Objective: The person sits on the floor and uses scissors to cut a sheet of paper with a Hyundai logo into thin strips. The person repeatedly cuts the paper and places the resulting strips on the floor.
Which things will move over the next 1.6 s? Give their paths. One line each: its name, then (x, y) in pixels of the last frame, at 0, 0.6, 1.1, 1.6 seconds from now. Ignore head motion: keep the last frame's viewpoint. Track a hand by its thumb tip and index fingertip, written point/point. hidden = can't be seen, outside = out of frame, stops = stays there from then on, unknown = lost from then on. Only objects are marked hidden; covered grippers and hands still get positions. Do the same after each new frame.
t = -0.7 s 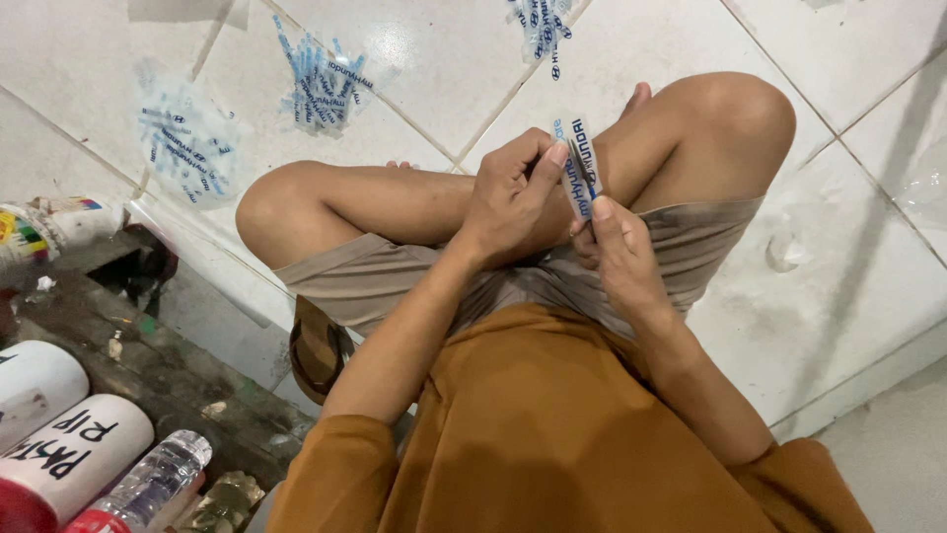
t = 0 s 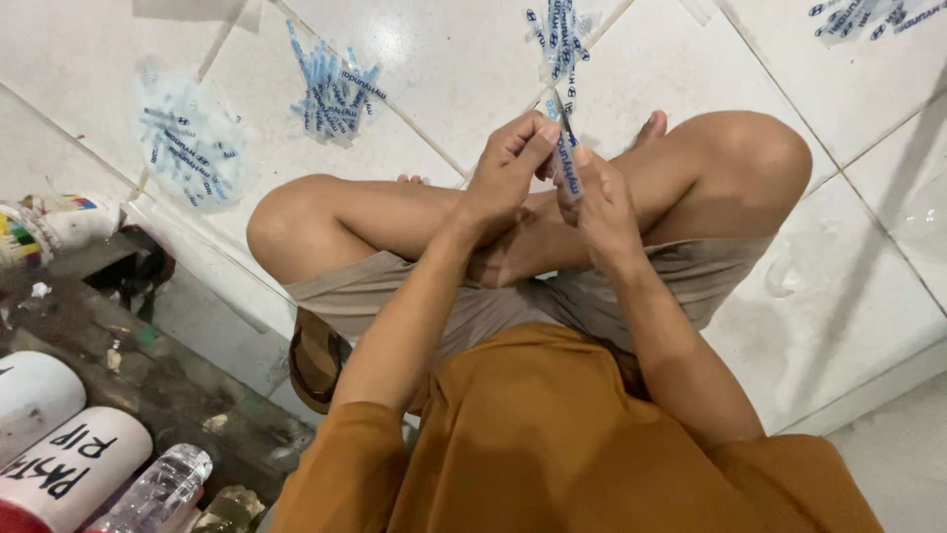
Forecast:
small metal scissors: (568, 127) (559, 42) (547, 59) (522, 74)
blue myHyundai paper strip: (565, 155) (543, 64) (445, 72) hidden
dark-lettered Hyundai logo strip: (576, 75) outside hidden hidden
left hand: (557, 124)/(555, 158) (545, 43)/(530, 66) (445, 46)/(439, 70) (254, 68)/(262, 84)
right hand: (586, 145)/(557, 181) (560, 49)/(549, 87) (549, 65)/(532, 100) (529, 86)/(520, 117)

